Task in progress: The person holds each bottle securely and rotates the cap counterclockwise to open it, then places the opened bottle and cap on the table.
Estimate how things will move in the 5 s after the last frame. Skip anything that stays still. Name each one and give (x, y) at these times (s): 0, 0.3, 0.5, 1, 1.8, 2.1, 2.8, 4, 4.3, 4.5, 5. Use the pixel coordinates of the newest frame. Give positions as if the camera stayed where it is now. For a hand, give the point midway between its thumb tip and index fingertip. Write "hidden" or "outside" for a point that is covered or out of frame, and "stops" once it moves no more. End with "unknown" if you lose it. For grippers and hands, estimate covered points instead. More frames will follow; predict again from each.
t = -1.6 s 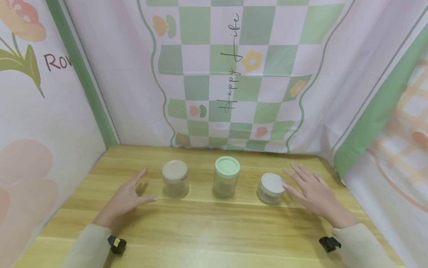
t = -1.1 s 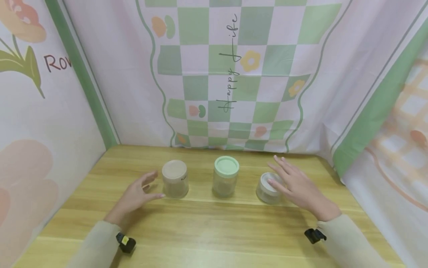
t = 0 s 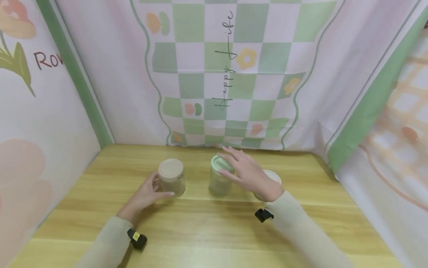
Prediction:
right hand: (227, 163) (211, 163) (201, 164) (182, 166) (174, 168) (174, 168) (174, 167) (173, 167) (177, 164) (176, 166) (176, 169)

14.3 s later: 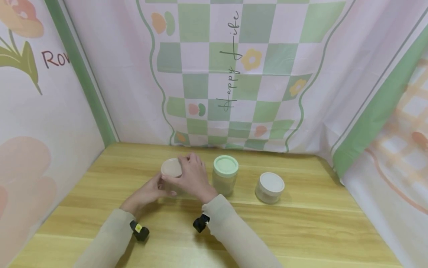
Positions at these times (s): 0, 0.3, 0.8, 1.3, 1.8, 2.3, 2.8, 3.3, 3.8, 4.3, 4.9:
beige jar lid: (172, 167) (172, 168) (172, 168) (172, 168) (171, 168) (172, 168) (172, 166) (175, 173) (180, 181) (180, 194) (173, 213)
right hand: (179, 167) (180, 167) (181, 168) (179, 166) (176, 166) (176, 166) (176, 165) (179, 170) (184, 180) (185, 191) (181, 210)

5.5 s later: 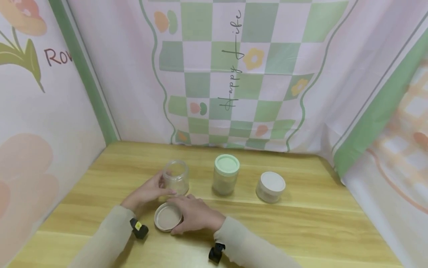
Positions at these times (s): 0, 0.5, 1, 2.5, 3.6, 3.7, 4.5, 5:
left hand: (182, 180) (182, 180) (182, 179) (195, 166) (228, 172) (229, 172) (233, 173) (233, 174)
right hand: (177, 216) (177, 217) (182, 215) (218, 170) (234, 162) stops

